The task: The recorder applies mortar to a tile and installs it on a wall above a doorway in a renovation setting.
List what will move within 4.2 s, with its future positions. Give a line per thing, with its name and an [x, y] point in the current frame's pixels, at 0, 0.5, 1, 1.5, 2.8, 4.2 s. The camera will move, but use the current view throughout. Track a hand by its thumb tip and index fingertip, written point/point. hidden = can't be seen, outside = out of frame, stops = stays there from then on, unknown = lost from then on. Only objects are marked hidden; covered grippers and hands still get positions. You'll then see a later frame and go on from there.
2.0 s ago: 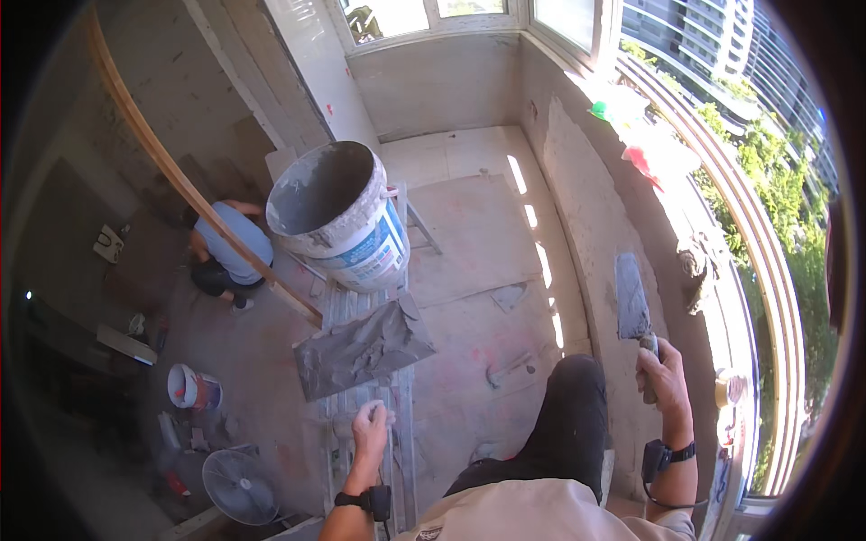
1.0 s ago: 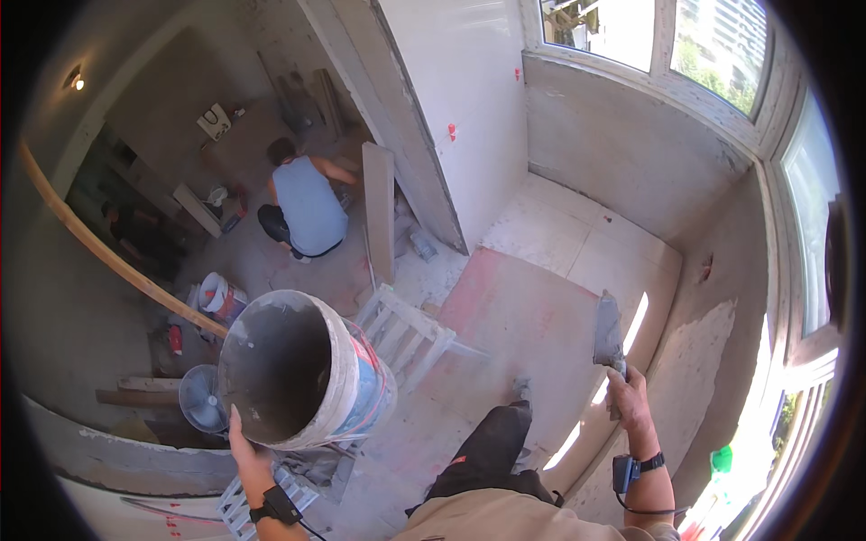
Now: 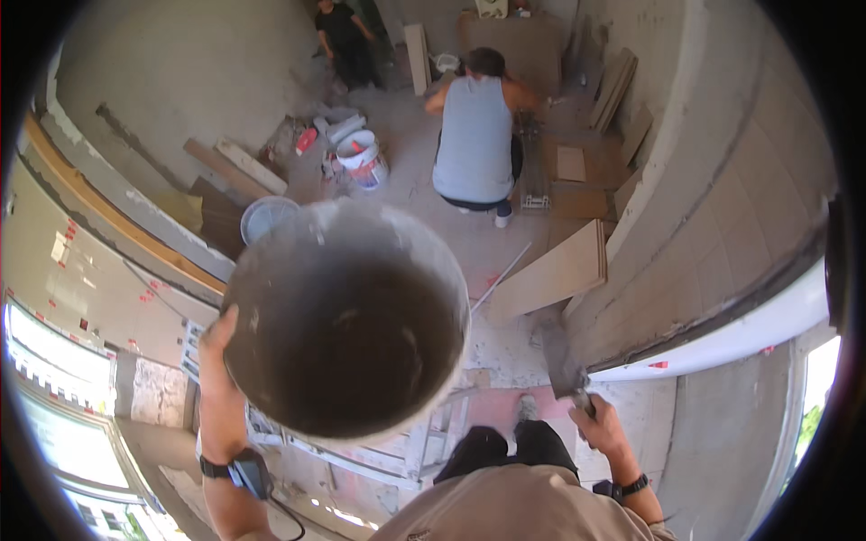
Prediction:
metal trowel: [568, 373] [560, 272] [489, 220] [476, 171] [412, 82] [374, 45]
white bucket with blue label: [346, 322] [361, 226] [372, 289] [343, 224] [390, 141] [390, 141]
left hand: [236, 311]/[255, 303] [307, 222]/[312, 221] [353, 251]/[343, 261] [330, 195]/[319, 185] [302, 108]/[308, 123] [335, 125]/[340, 132]
right hand: [573, 409]/[581, 410] [571, 302]/[575, 301] [496, 225]/[508, 231] [477, 177]/[486, 183] [415, 80]/[423, 83] [379, 44]/[382, 46]

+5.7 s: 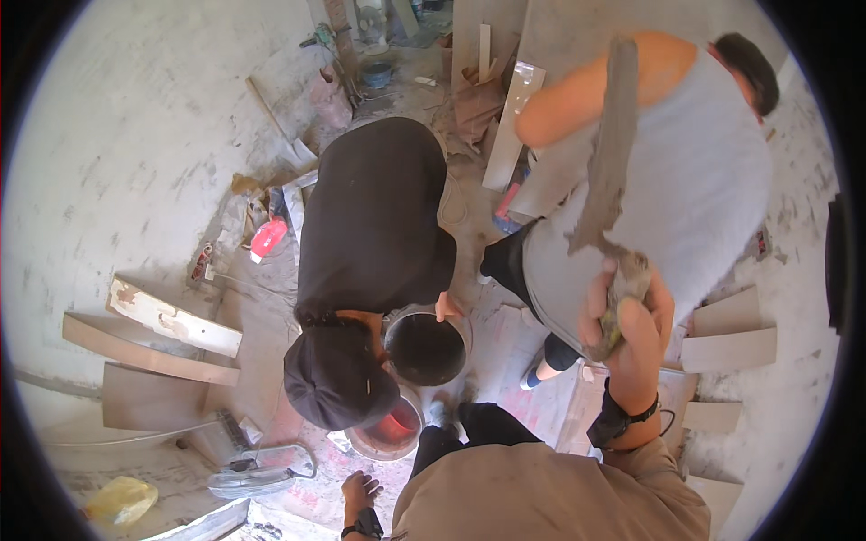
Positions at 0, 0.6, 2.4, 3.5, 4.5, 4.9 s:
metal trowel: [612, 203] [665, 262] [496, 81] outside outside outside
left hand: [360, 474]/[359, 468] [346, 472]/[348, 468] [435, 288]/[437, 291] [352, 98]/[354, 100] [383, 28]/[386, 30] [398, 0]/[398, 4]
right hand: [627, 300]/[600, 259] [664, 243]/[658, 211] [511, 93]/[513, 97] [427, 1]/[427, 4] outside outside

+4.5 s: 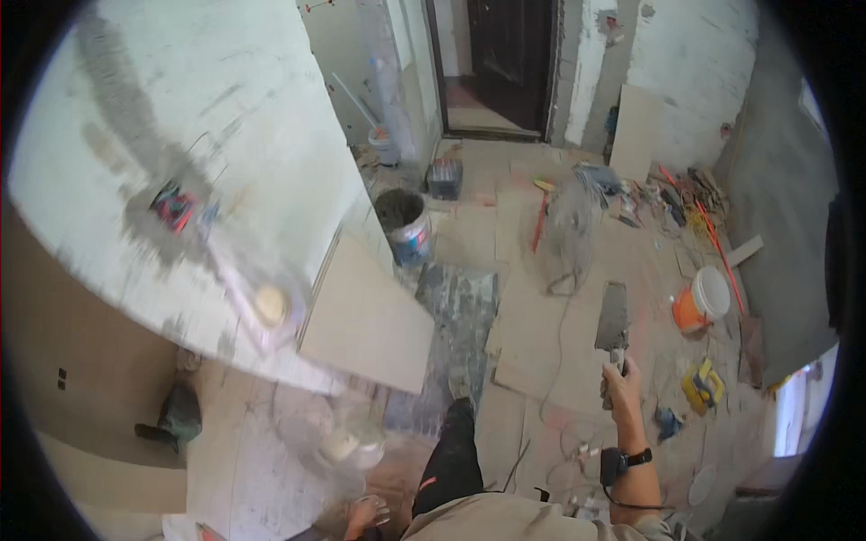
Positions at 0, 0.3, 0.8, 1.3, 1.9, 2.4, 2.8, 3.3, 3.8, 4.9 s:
metal trowel: [613, 333] [526, 264] [420, 204] [405, 240] [416, 242] [420, 255] [423, 266] [411, 254] [405, 241] [447, 220]
left hand: [370, 495]/[379, 497] [378, 352]/[380, 354] [322, 283]/[321, 290] unknown
right hand: [606, 368]/[607, 371] [526, 281]/[530, 284] [434, 210]/[437, 211] [412, 231]/[414, 233] [422, 237]/[422, 237] [426, 247]/[427, 248] [425, 268]/[428, 270] [411, 256]/[413, 258] [406, 247]/[408, 246] [463, 222]/[461, 219]

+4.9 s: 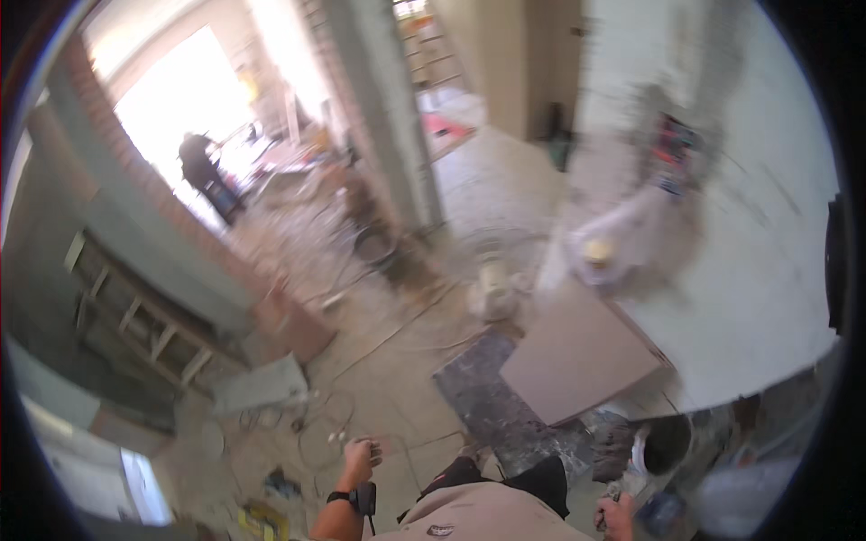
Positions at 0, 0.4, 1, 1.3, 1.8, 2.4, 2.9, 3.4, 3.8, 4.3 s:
metal trowel: [616, 480] [451, 355] [339, 234] [303, 195] [250, 187] [193, 194] [180, 186] [191, 174] [187, 168] [184, 157]
left hand: [373, 438]/[375, 435] [331, 445]/[334, 442] [308, 427]/[315, 430] [269, 326]/[276, 329] [245, 259]/[249, 263] [230, 259]/[234, 261] [189, 251]/[192, 254] [188, 252]/[190, 254] [175, 234]/[176, 236] [171, 202]/[173, 205]
right hand: [602, 494]/[606, 495] [472, 389]/[474, 385] [354, 244]/[357, 243] [315, 201]/[318, 200] [259, 182]/[261, 183] [201, 190]/[203, 192] [182, 189]/[184, 189] [192, 177]/[193, 177] [187, 170]/[188, 170] [183, 159]/[185, 159]

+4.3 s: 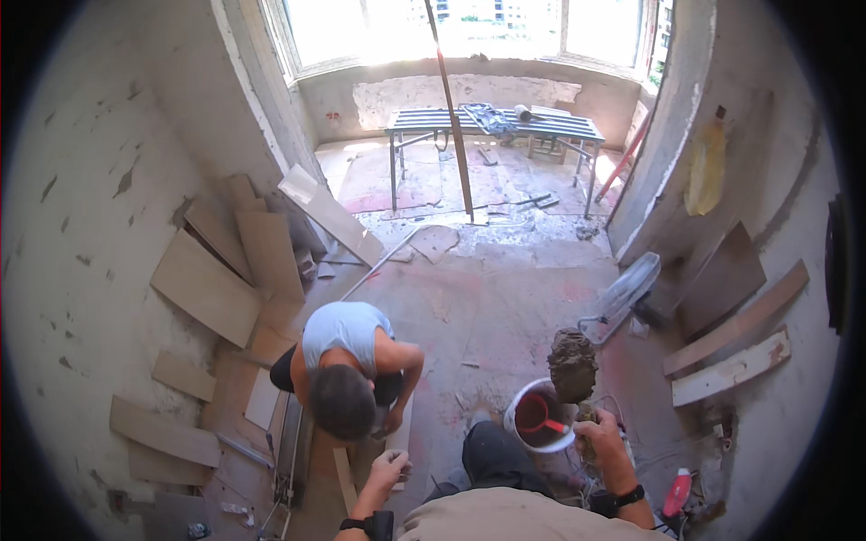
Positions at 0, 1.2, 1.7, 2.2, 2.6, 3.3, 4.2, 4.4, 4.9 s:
metal trowel: [576, 384] [408, 108] [398, 101] [427, 97] [440, 101] [477, 112] [472, 121] [465, 118] [485, 133]
left hand: [405, 451]/[406, 454] [340, 184]/[342, 189] [334, 145]/[334, 151] [336, 128]/[335, 132] [380, 98]/[379, 100] [452, 96]/[450, 99] [482, 100]/[480, 101] [483, 100]/[480, 102] [474, 100]/[472, 102]
right hand: [576, 423]/[578, 418] [409, 116]/[411, 117] [395, 105]/[396, 107] [419, 98]/[419, 101] [431, 101]/[430, 104] [476, 109]/[476, 114] [464, 117]/[455, 120] [455, 113]/[452, 120] [476, 129]/[472, 137]

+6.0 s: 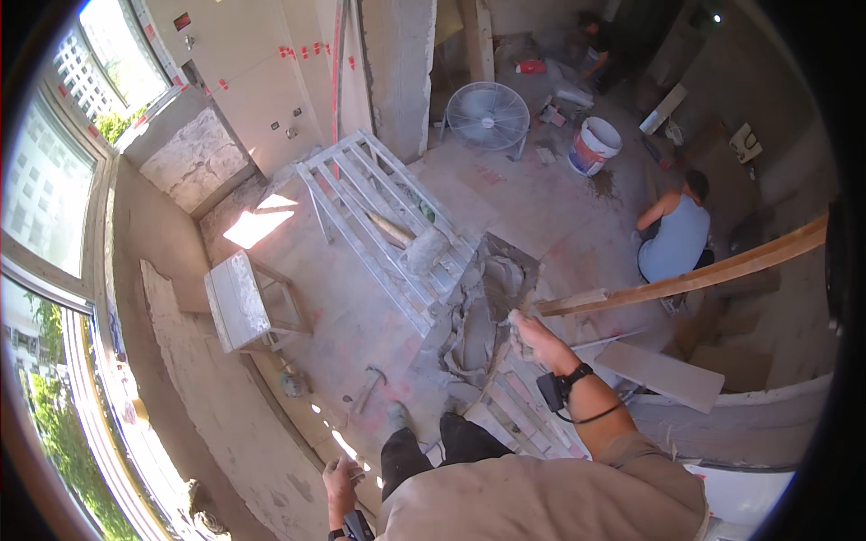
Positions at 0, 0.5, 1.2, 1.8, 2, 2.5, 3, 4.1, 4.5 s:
metal trowel: [503, 300] [481, 364] [448, 403] [480, 418] [479, 405] [510, 348] [519, 330] [541, 272] [513, 256]
left hand: [342, 454]/[346, 457] [337, 455]/[342, 457] [326, 447]/[329, 450] [328, 427]/[331, 432] [330, 428]/[332, 432] [343, 434]/[346, 438] [344, 434]/[348, 440] [343, 440]/[346, 444] [348, 460]/[351, 462]
right hand: [510, 310]/[510, 331] [495, 372]/[495, 391] [449, 419]/[463, 424] [491, 439]/[499, 438] [497, 415]/[502, 425] [523, 360]/[534, 361] [533, 345]/[546, 344] [541, 285]/[543, 301] [527, 251]/[533, 270]

